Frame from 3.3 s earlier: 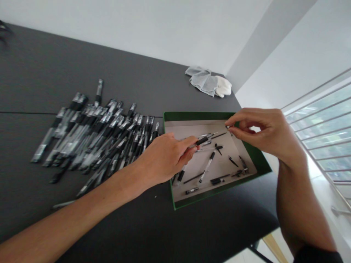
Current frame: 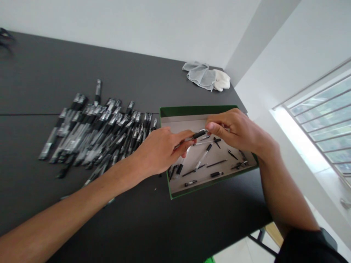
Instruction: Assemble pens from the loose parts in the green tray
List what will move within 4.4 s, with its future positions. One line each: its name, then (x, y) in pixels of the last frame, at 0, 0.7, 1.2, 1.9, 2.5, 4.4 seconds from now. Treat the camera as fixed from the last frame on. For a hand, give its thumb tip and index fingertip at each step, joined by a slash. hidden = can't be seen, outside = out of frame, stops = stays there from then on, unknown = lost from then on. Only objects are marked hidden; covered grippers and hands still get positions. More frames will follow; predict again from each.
clear pen with black grip: (190, 138) (191, 137) (191, 137) (178, 122) (179, 123) hidden
small silver pen tip: (207, 130) (207, 130) (208, 128) (184, 103) (186, 103) hidden
left hand: (193, 142)/(193, 143) (192, 142)/(193, 143) (193, 143)/(192, 144) (182, 130)/(183, 134) (183, 131)/(184, 137) (135, 126)/(128, 128)
right hand: (205, 129)/(214, 136) (207, 128)/(210, 131) (208, 124)/(216, 137) (182, 172)/(175, 170) (186, 170)/(186, 167) (221, 120)/(214, 118)

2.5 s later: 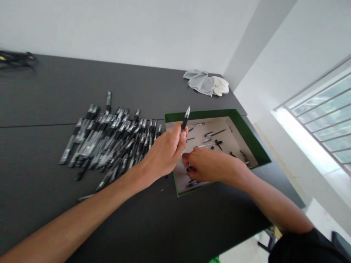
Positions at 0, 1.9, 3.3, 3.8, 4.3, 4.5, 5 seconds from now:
clear pen barrel with black grip: hidden hidden (189, 135) (159, 114) (166, 117) (162, 119) (173, 123)
left hand: (187, 133)/(188, 139) (143, 131)/(136, 133) (195, 132)/(195, 136) (162, 115)/(168, 128) (168, 118)/(174, 131) (166, 121)/(172, 129) (177, 127)/(180, 136)
right hand: (191, 171)/(190, 168) (221, 123)/(215, 121) (194, 146)/(195, 148) (178, 165)/(171, 161) (183, 160)/(186, 154) (187, 160)/(188, 152) (196, 151)/(189, 148)

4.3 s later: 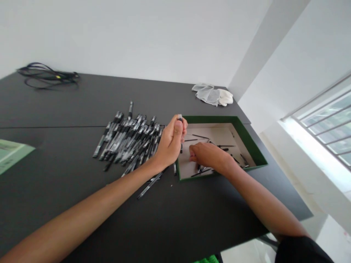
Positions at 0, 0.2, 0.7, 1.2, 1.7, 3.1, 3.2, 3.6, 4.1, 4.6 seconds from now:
clear pen barrel with black grip: (180, 121) (177, 123) (184, 126) (190, 129) (190, 133) stops
left hand: (182, 121)/(185, 132) (180, 123)/(183, 130) (188, 129)/(189, 137) (193, 132)/(192, 141) (192, 134)/(191, 145) (193, 135)/(192, 144) stops
right hand: (191, 160)/(193, 156) (194, 161)/(194, 153) (202, 153)/(196, 150) (236, 146)/(232, 144) (229, 162)/(226, 162) (236, 160)/(239, 161) (234, 158)/(238, 160) (232, 157)/(234, 157) (227, 154)/(231, 157) (228, 159)/(227, 162)

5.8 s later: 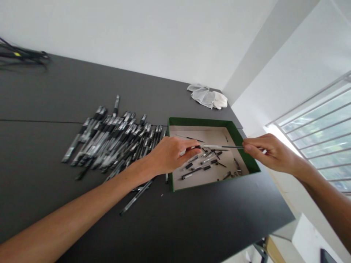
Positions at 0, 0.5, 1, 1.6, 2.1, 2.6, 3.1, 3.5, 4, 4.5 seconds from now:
thin ink refill: (224, 147) (227, 150) (202, 142) hidden hidden hidden hidden hidden hidden hidden
small silver pen tip: hidden hidden hidden (215, 143) (211, 150) (210, 150) (208, 152) stops
left hand: (201, 152)/(197, 152) (202, 155)/(199, 157) (197, 148)/(196, 153) (201, 153)/(198, 155) (203, 157)/(202, 154) stops
right hand: (244, 150)/(260, 157) (242, 153)/(260, 160) (225, 133)/(220, 130) (220, 146)/(213, 140) (217, 155)/(212, 151) (215, 153)/(213, 153) (213, 154)/(218, 158) (208, 155)/(214, 157) (207, 156)/(209, 155) (208, 153)/(212, 158)

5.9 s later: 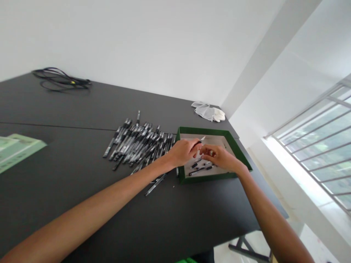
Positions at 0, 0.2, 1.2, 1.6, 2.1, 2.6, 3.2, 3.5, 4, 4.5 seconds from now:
clear pen barrel with black grip: (196, 145) (196, 146) (199, 149) (198, 151) (199, 150) (178, 124) hidden hidden hidden hidden
small silver pen tip: (203, 138) (203, 139) (207, 145) hidden hidden hidden hidden hidden hidden hidden
clear and black pen cap: hidden hidden (214, 142) (210, 146) (206, 148) (179, 107) hidden hidden hidden hidden
left hand: (202, 146)/(198, 153) (201, 147)/(198, 153) (204, 152)/(198, 157) (204, 153)/(197, 158) (201, 153)/(197, 156) (186, 118)/(185, 112) (172, 131)/(168, 133) (192, 143)/(195, 144) (198, 157)/(201, 161) (198, 158)/(200, 162)
right hand: (201, 157)/(202, 158) (198, 160)/(195, 159) (217, 140)/(212, 141) (209, 147)/(205, 139) (209, 146)/(204, 146) (217, 140)/(210, 132) (209, 147)/(206, 146) (206, 156)/(202, 150) (219, 164)/(217, 161) (218, 163)/(217, 163)

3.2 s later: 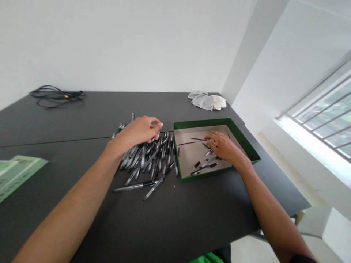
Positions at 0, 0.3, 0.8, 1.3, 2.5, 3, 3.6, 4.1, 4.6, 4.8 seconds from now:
clear pen barrel with black grip: hidden hidden (215, 153) (213, 152) (202, 151) (195, 139) (197, 143) (199, 145) (200, 145) (201, 148)
thin ink refill: hidden hidden hidden hidden hidden hidden (202, 158) (219, 129) (221, 129) (222, 130)
left hand: (164, 129)/(161, 131) (187, 138)/(191, 138) (195, 153)/(200, 156) (195, 154)/(199, 157) (202, 157)/(200, 153) (198, 145)/(199, 144) (200, 147)/(199, 146) (201, 148)/(198, 154) stops
right hand: (208, 140)/(205, 138) (207, 150)/(202, 143) (223, 156)/(220, 153) (221, 155)/(220, 155) (209, 158)/(205, 158) (207, 161)/(205, 159) (209, 158)/(207, 159) (235, 118)/(229, 122) (242, 115)/(235, 120) (241, 115)/(234, 120)

